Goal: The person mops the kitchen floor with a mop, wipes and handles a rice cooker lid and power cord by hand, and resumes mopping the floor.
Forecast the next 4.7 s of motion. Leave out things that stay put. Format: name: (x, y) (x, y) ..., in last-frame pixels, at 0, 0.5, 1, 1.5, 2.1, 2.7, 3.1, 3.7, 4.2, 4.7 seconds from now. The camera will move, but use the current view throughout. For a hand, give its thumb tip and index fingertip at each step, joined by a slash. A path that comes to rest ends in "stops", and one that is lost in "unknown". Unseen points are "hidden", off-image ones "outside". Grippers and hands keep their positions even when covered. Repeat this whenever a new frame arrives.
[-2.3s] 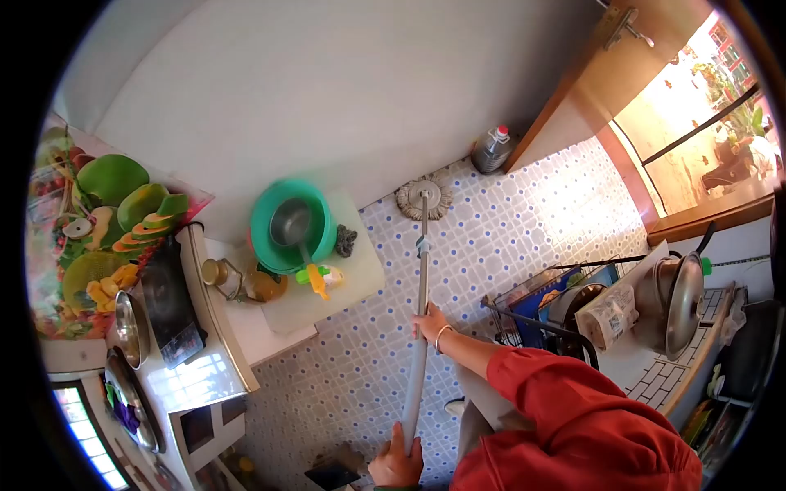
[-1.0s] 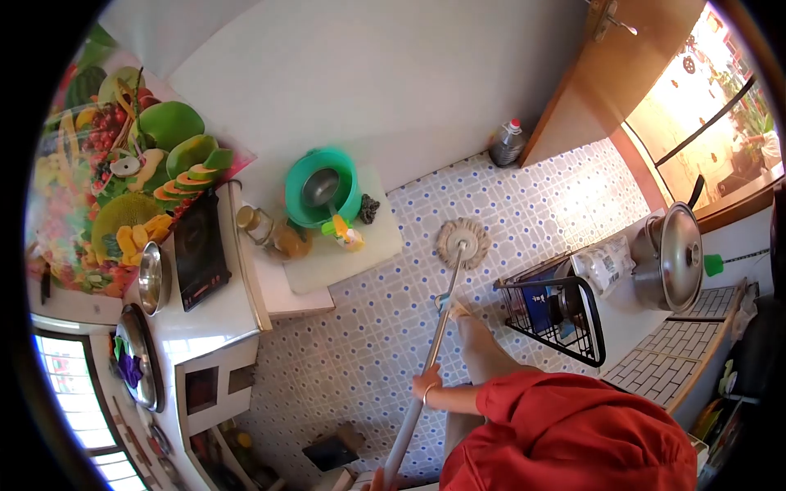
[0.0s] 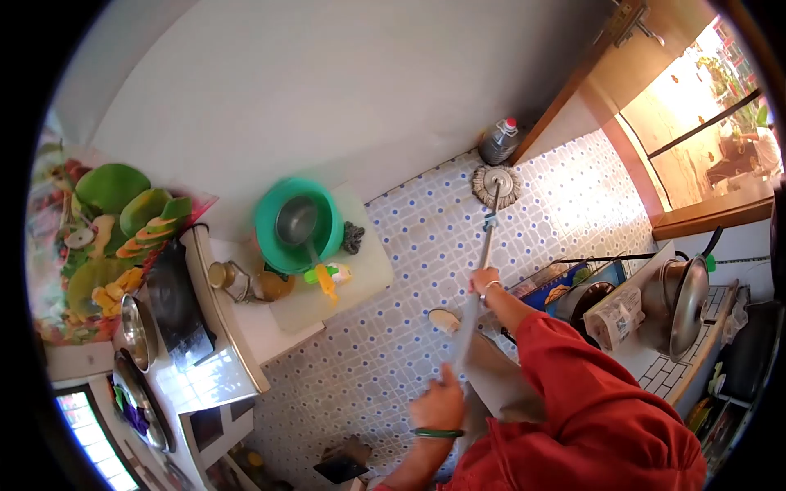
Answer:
spin mop with gray handle: (484, 253) (449, 337) (425, 336) (480, 228) (424, 279) (408, 349) (446, 435) (432, 364) (434, 297) (458, 291)
left hand: (455, 386)/(442, 365) (409, 488)/(397, 474) outside/(361, 489) (425, 353)/(418, 332) (405, 453)/(387, 433) outside/(422, 485) outside outside (509, 450)/(478, 437) (514, 448)/(487, 427)
right hand: (476, 272)/(474, 276) (430, 376)/(434, 367) (398, 396)/(406, 389) (465, 256)/(465, 257) (415, 324)/(428, 319) (412, 404)/(430, 375) (439, 472)/(441, 447) (435, 408)/(438, 396) (437, 340)/(439, 336) (456, 326)/(458, 321)

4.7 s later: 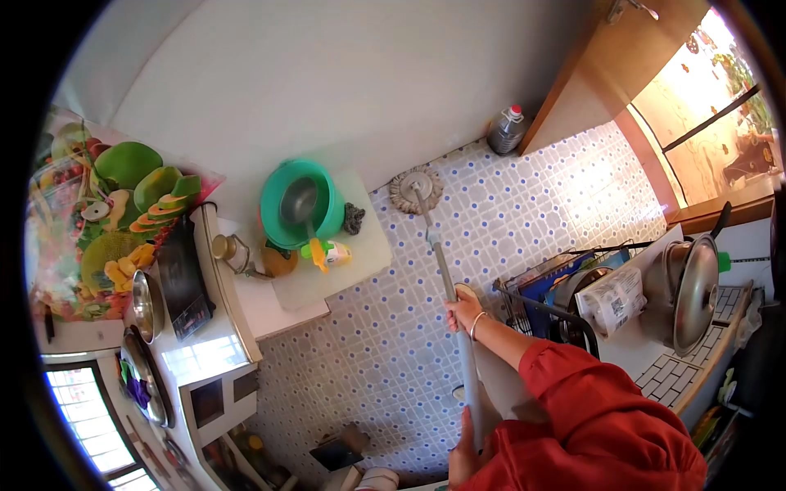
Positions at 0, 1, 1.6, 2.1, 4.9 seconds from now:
spin mop with gray handle: (442, 264) (472, 238) (409, 310) (440, 281) (489, 295)
left hand: (488, 436)/(461, 409) (472, 397)/(455, 363) (477, 457)/(443, 442) (502, 441)/(468, 417) (399, 452)/(392, 431)
right hand: (444, 304)/(446, 299) (466, 263)/(469, 261) (414, 344)/(421, 324) (442, 313)/(444, 308) (444, 324)/(464, 312)

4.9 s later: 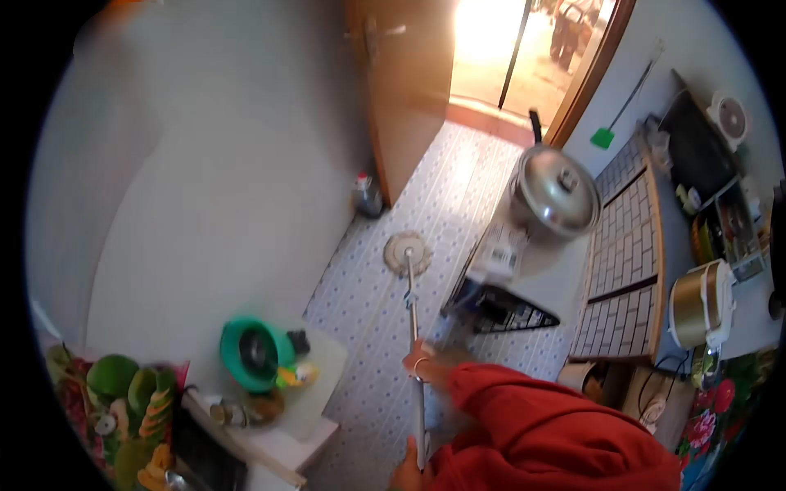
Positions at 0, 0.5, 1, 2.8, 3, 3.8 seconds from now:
spin mop with gray handle: (414, 322) (408, 368) (401, 410) hidden (391, 454) (344, 302)

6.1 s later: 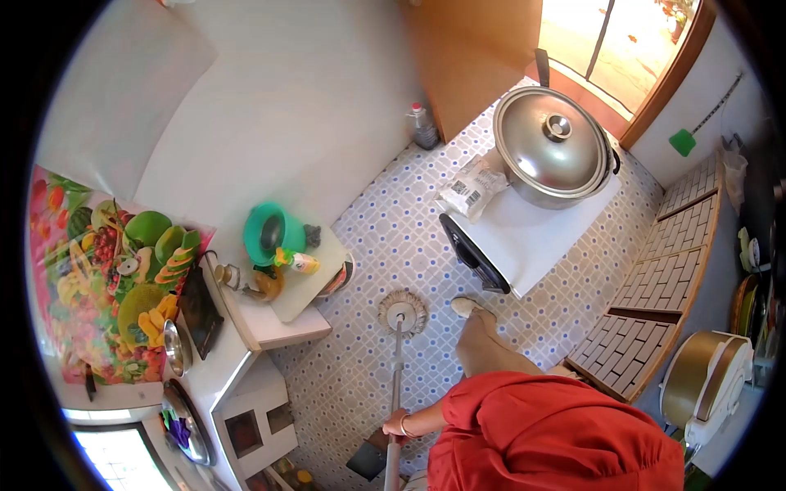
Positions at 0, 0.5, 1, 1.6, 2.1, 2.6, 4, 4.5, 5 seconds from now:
spin mop with gray handle: hidden (386, 344) (344, 274) (349, 244) (360, 237) (345, 271) (365, 251) (395, 221) (353, 284)

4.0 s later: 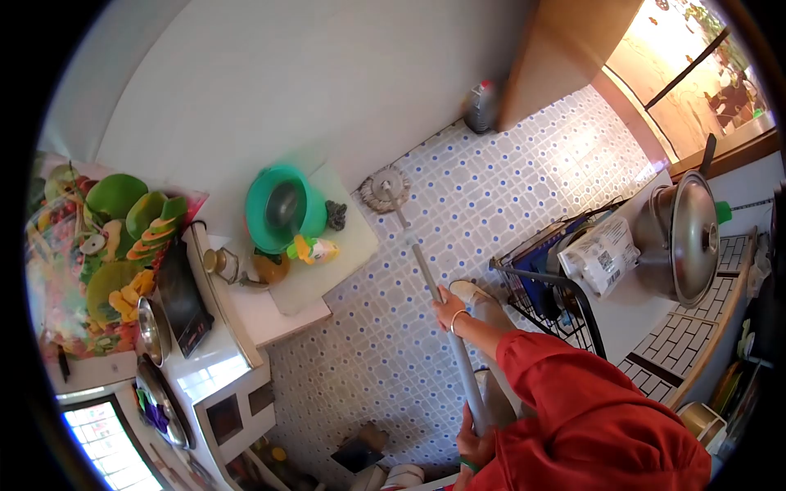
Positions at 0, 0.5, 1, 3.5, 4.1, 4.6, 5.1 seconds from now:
spin mop with gray handle: (426, 273) (468, 239) (404, 311) hidden outside outside outside
black wire kitchen cart with white top: (577, 285) (577, 285) (577, 285) hidden (614, 315) (603, 318) (600, 330)
left hand: (494, 425)/(468, 408) (475, 403)/(455, 378) (485, 454)/(456, 437) unknown
right hand: (434, 303)/(439, 286) (465, 268)/(473, 259) (416, 340)/(422, 322) unknown

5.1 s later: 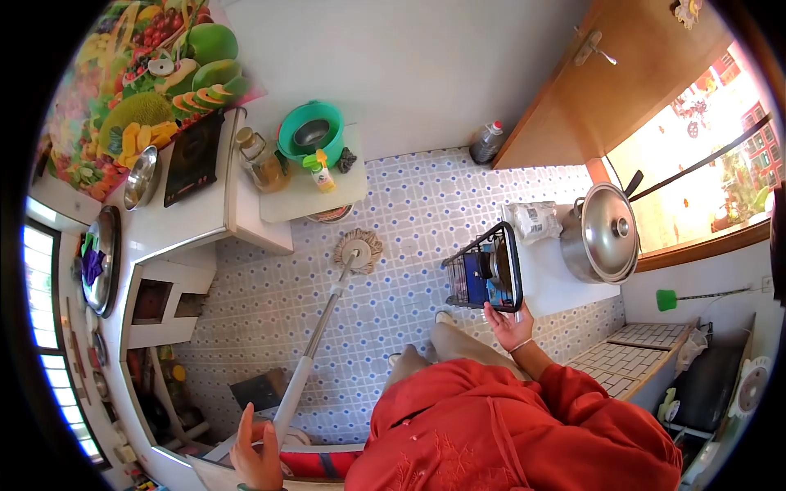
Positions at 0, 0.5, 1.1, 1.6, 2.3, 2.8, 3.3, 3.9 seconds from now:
spin mop with gray handle: (316, 338) (302, 337) (292, 354) (281, 313) (275, 237) (279, 233) (256, 234) (242, 216)
black wire kitchen cart with white top: (522, 266) (521, 271) (509, 271) (502, 242) (473, 175) (431, 150) (399, 146) (395, 146)
left hand: (270, 429)/(250, 409) (253, 424)/(235, 403) (254, 439)/(237, 421) (219, 401)/(209, 387) (178, 322)/(171, 305) (179, 321)/(173, 309) (156, 309)/(157, 300) (135, 267)/(139, 263)
right hand: (522, 297)/(506, 299) (521, 315)/(513, 325) (509, 243)/(507, 260) (502, 203)/(498, 220) (466, 124)/(467, 134) (421, 96)/(423, 106) (385, 96)/(385, 102) (381, 100)/(383, 104)

